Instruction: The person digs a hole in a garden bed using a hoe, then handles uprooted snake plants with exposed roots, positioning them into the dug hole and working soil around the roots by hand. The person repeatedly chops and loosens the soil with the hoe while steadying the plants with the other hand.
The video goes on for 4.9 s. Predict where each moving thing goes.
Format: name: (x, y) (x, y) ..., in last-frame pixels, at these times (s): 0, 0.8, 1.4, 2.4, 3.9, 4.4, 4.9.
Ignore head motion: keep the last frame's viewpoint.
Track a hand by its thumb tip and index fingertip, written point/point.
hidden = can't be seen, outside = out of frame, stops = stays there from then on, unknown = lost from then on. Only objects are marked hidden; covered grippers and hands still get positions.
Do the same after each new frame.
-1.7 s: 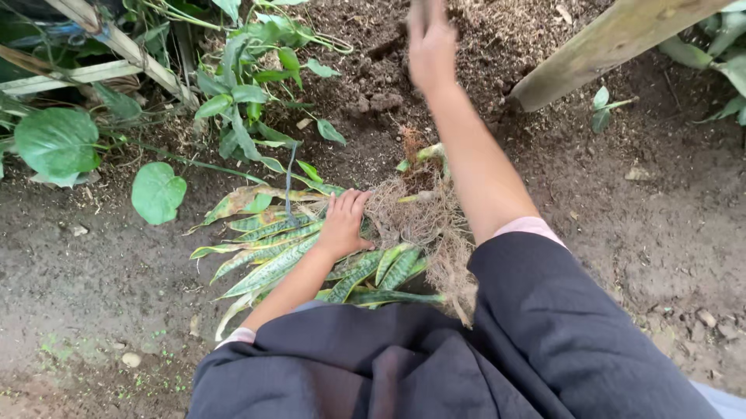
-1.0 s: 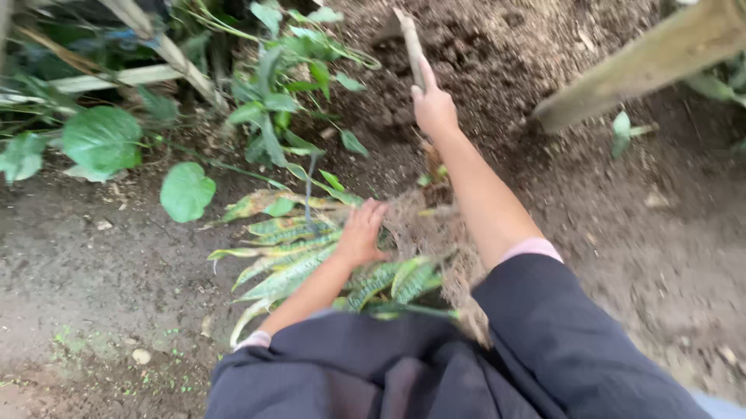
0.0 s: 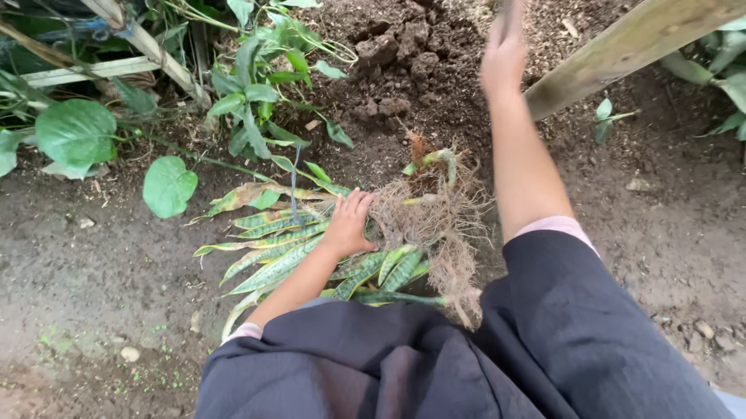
short wooden-handled hoe: (511, 12) (512, 79) (516, 121) (533, 123) (522, 82) (501, 71) (553, 9)
bunch of snake plants with bare roots: (346, 244) (346, 244) (338, 246) (368, 242) (220, 234) (211, 228) (211, 228)
left hand: (374, 248)/(371, 194) (365, 251)/(361, 198) (347, 229)/(355, 207) (390, 277)/(417, 280) (282, 202)/(252, 183) (293, 201)/(258, 183) (289, 199)/(255, 180)
right hand: (499, 20)/outside (499, 126)/(523, 89) (515, 121)/(528, 101) (402, 240)/(405, 207) (495, 113)/(538, 81) (486, 93)/(511, 70) (551, 8)/outside

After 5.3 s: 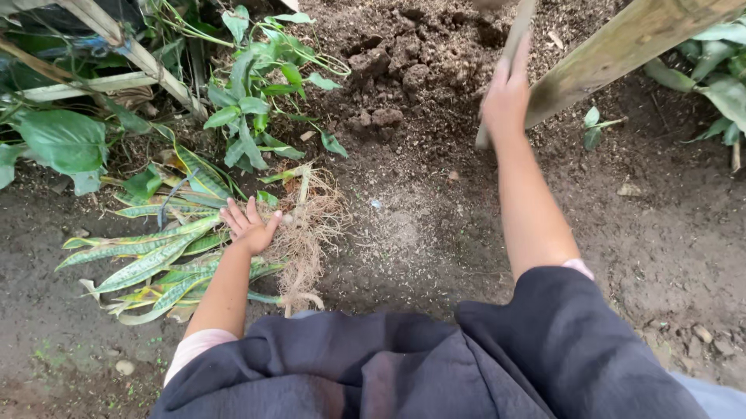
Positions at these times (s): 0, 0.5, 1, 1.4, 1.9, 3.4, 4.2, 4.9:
short wooden-handled hoe: (519, 29) (513, 46) (511, 39) (509, 32) (466, 18) hidden outside (401, 6)
right hand: (509, 49)/(531, 19) (492, 58)/(525, 41) unknown

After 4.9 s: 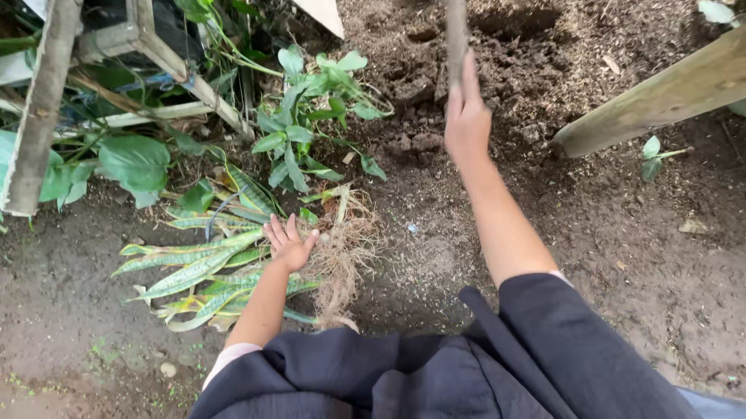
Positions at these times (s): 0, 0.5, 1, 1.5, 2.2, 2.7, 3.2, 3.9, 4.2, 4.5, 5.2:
short wooden-handled hoe: (457, 41) (424, 60) (510, 43) (488, 98) (482, 114) (461, 95) (542, 120) (566, 103) (537, 94) (540, 115) (684, 205)
left hand: (320, 230)/(289, 211) (319, 228)/(290, 209) (321, 227)/(291, 208) (378, 132)/(378, 101) (306, 141)/(302, 110) (309, 143)/(307, 112) (340, 128)/(333, 92) (369, 151)/(370, 111) (385, 156)/(384, 117) (398, 167)/(397, 127) (456, 184)/(431, 141)
right hand: (456, 81)/(471, 50) (419, 92)/(433, 62) (492, 39)/(507, 4) (488, 135)/(505, 101) (477, 159)/(496, 125) (463, 133)/(476, 97) (532, 153)/(553, 119) (540, 139)/(570, 103) (523, 108)/(547, 76) (545, 142)/(564, 117) (699, 235)/(717, 197)

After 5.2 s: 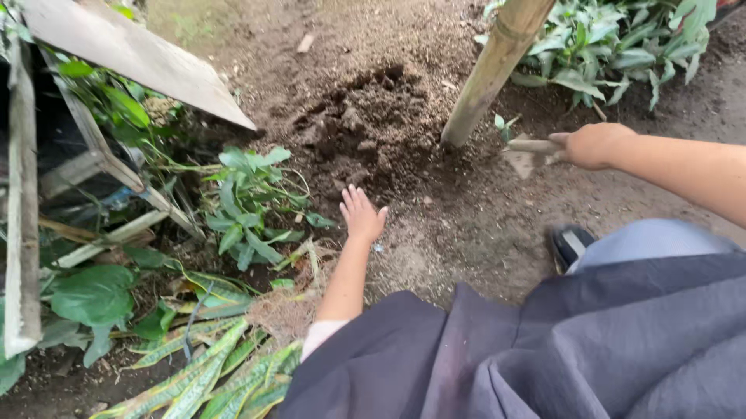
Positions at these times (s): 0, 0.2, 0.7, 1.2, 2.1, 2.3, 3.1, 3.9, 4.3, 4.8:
short wooden-handled hoe: (533, 147) (550, 94) (509, 57) (464, 64) (461, 11) (459, 54) (465, 70) (499, 25) (488, 67) (476, 149)
left hand: (390, 204)/(356, 181) (374, 208)/(342, 186) (386, 158)/(376, 128) (474, 104)/(434, 86) (470, 112)/(427, 86) (454, 137)/(412, 97) (389, 197)/(368, 170) (383, 186)/(359, 164) (375, 171)/(350, 147) (322, 188)/(293, 171)
right hand: (551, 159)/(546, 135) (565, 110)/(576, 105) (517, 70)/(510, 65) (469, 72)/(465, 54) (464, 22)/outside (468, 69)/(467, 47) (481, 87)/(477, 68) (491, 10)/(490, 3) (500, 88)/(498, 71) (506, 153)/(483, 132)

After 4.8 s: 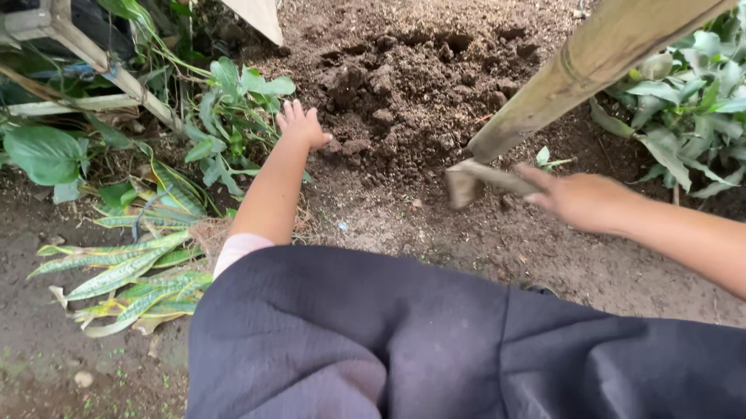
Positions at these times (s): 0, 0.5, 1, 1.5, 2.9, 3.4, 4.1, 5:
short wooden-handled hoe: (495, 178) (444, 42) (457, 20) (414, 19) (367, 56) (336, 52) outside (361, 68)
left hand: (332, 136)/(312, 106) (304, 170)/(279, 140) (317, 166)/(290, 133) (316, 171)/(310, 130) (324, 207)/(298, 152) stops
right hand: (523, 200)/(515, 162) (441, 68)/(455, 38) (455, 32)/(466, 9) (413, 39)/(424, 15) (376, 76)/(378, 48) (338, 74)/(341, 38) outside (361, 83)/(370, 56)

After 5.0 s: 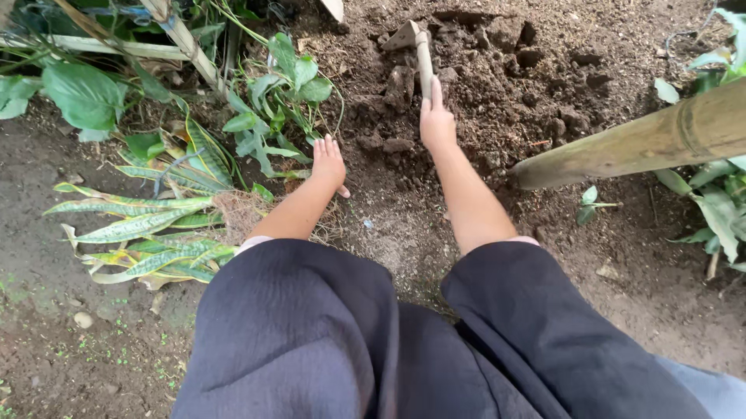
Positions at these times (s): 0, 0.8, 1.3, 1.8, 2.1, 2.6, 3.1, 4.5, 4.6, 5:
short wooden-handled hoe: (425, 65) (451, 78) (459, 77) (473, 53) (469, 102) (463, 112) (463, 117) (440, 99) (450, 97) (457, 89)
left hand: (347, 200)/(335, 140) (349, 200)/(334, 138) (345, 199)/(332, 137) (348, 201)/(333, 139) (348, 197)/(334, 136) (381, 171)/(349, 117) (384, 150)/(379, 89) (305, 124)/(299, 103) (312, 120)/(305, 108) (346, 126)/(344, 118)
right hand: (423, 82)/(438, 55) (447, 96)/(461, 73) (456, 103)/(472, 78) (474, 76)/(488, 48) (466, 136)/(481, 102) (464, 151)/(479, 126) (467, 154)/(474, 131) (446, 157)/(455, 129) (447, 152)/(459, 123) (453, 127)/(465, 95)

